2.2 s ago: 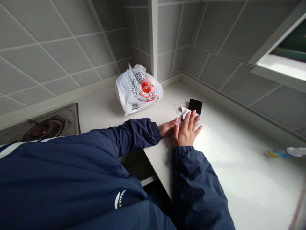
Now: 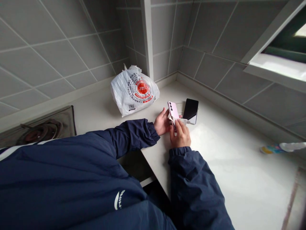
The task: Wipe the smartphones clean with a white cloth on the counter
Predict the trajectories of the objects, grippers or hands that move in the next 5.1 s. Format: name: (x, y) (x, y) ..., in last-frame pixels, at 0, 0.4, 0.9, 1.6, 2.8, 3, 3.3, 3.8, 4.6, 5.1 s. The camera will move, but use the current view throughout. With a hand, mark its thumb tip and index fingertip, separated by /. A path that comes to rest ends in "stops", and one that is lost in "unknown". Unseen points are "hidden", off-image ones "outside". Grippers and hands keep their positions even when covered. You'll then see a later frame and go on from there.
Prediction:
pink-backed smartphone: (174, 113) (180, 115) (176, 117) (175, 117) (178, 108) (177, 107) stops
white cloth: (182, 122) (187, 130) (175, 137) (174, 137) (175, 126) (175, 126) (177, 127) (186, 128) (191, 132) (189, 137)
left hand: (165, 109)/(175, 107) (174, 116)/(174, 107) (172, 118)/(172, 107) (171, 115)/(171, 108) (171, 116)/(167, 109) (171, 116)/(166, 108) (171, 116)/(167, 108) (171, 115)/(169, 105) stops
right hand: (172, 126)/(174, 120) (182, 124)/(182, 121) (182, 123)/(179, 128) (178, 123)/(177, 130) (181, 113)/(179, 119) (182, 115)/(179, 118) (183, 118)/(184, 119) (185, 118)/(195, 119) (186, 119)/(191, 126) (192, 122)/(193, 129)

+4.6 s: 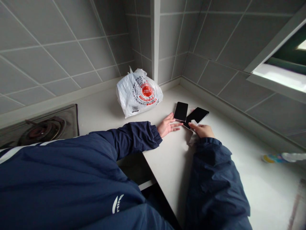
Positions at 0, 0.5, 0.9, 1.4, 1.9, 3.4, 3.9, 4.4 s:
large black smartphone: (196, 118) (196, 121) (202, 121) (181, 127) (178, 126) (185, 121) (184, 125) hidden
white cloth: (193, 137) (192, 142) (192, 145) (185, 145) (183, 147) (175, 129) (172, 132) (171, 135)
left hand: (176, 120)/(174, 110) (176, 121)/(175, 110) (175, 122)/(175, 113) (172, 115)/(188, 121) (172, 116)/(186, 122) (174, 118)/(192, 129) (175, 119)/(193, 129) unknown
right hand: (189, 124)/(193, 131) (195, 127)/(196, 134) (201, 130)/(201, 139) (185, 136)/(185, 146) (190, 135)/(185, 136) (170, 135)/(177, 123) (173, 137)/(176, 126) (170, 140)/(170, 130)

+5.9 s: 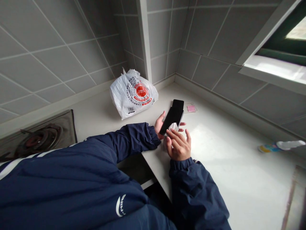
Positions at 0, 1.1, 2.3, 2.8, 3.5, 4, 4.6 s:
large black smartphone: (172, 121) (172, 130) (177, 125) (177, 125) (175, 124) (175, 123) (173, 127)
white cloth: (172, 130) (179, 116) (170, 131) (175, 131) (175, 131) (174, 130) (179, 122)
left hand: (165, 113)/(183, 120) (172, 118)/(184, 121) (166, 114)/(187, 128) (170, 116)/(189, 126) (170, 116)/(187, 122) stops
right hand: (167, 138)/(165, 139) (171, 123)/(178, 113) (163, 142)/(162, 131) (171, 137)/(173, 126) (169, 138)/(171, 128) (168, 139)/(169, 129) (172, 130)/(177, 120)

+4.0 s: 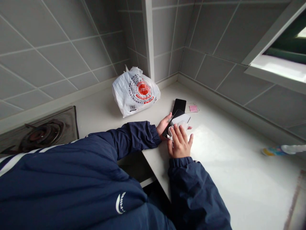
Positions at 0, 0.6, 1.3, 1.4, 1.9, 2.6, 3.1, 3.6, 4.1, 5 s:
large black smartphone: (177, 123) (175, 127) (177, 125) (178, 122) (177, 124) (176, 122) (174, 126) (173, 128) stops
white cloth: (175, 130) (181, 122) (171, 124) (169, 126) (166, 134) (175, 131) (179, 119) (179, 116) (181, 117) (181, 119)
left hand: (172, 115)/(191, 122) (173, 116)/(189, 121) (168, 113)/(189, 122) (168, 114)/(189, 124) (167, 113)/(188, 124) (171, 114)/(188, 121) (173, 116)/(187, 120) (172, 115)/(187, 120) (172, 114)/(185, 117) (173, 116)/(189, 120)
right hand: (170, 138)/(171, 128) (174, 129)/(179, 119) (166, 129)/(172, 118) (165, 132)/(171, 121) (163, 141)/(165, 131) (172, 137)/(173, 128) (174, 123)/(179, 116) (173, 120)/(181, 111) (172, 123)/(172, 115) (180, 125)/(175, 118)

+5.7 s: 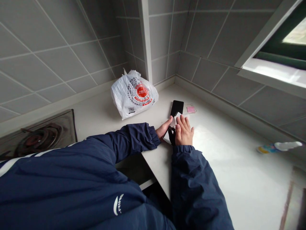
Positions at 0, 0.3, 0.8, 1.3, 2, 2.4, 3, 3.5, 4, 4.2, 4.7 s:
large black smartphone: (172, 131) (171, 133) (174, 135) (174, 135) (174, 135) (173, 135) (173, 123) stops
white cloth: (178, 120) (179, 117) (185, 117) (184, 117) (183, 117) (182, 117) (177, 121) (170, 131) (167, 135) stops
left hand: (172, 117)/(185, 121) (172, 117)/(184, 118) (175, 121)/(187, 122) (176, 124)/(187, 135) (176, 121)/(188, 128) (173, 121)/(186, 121) (165, 115)/(184, 120) (162, 113)/(183, 124) (163, 113)/(182, 119) (163, 113)/(181, 119) (164, 113)/(184, 123)
right hand: (177, 125)/(176, 117) (172, 124)/(175, 115) (177, 121)/(182, 112) (182, 120)/(181, 113) (178, 121)/(181, 113) (176, 123)/(175, 114) (166, 128)/(168, 119) (160, 142)/(162, 131) (169, 139)/(166, 135) (168, 138)/(165, 134) (167, 136)/(166, 134)

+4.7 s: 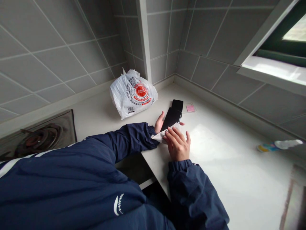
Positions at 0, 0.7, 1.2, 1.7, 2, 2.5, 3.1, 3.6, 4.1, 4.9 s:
white cloth: (165, 134) (169, 132) (172, 131) (171, 131) (177, 131) (172, 131) (177, 131) (168, 131) (167, 130) (171, 127)
left hand: (163, 113)/(184, 122) (164, 114)/(183, 120) (163, 113)/(180, 116) (168, 116)/(183, 122) (165, 113)/(177, 114) (168, 115)/(180, 117) (164, 113)/(176, 117) (167, 116)/(184, 120) (168, 115)/(183, 118) (168, 116)/(185, 125)
right hand: (167, 136)/(166, 133) (163, 135)/(163, 132) (173, 137)/(169, 131) (164, 136)/(164, 132) (171, 136)/(172, 132) (163, 137)/(165, 132) (173, 137)/(175, 131) (161, 137)/(163, 127) (166, 136)/(170, 126) (161, 140)/(165, 127)

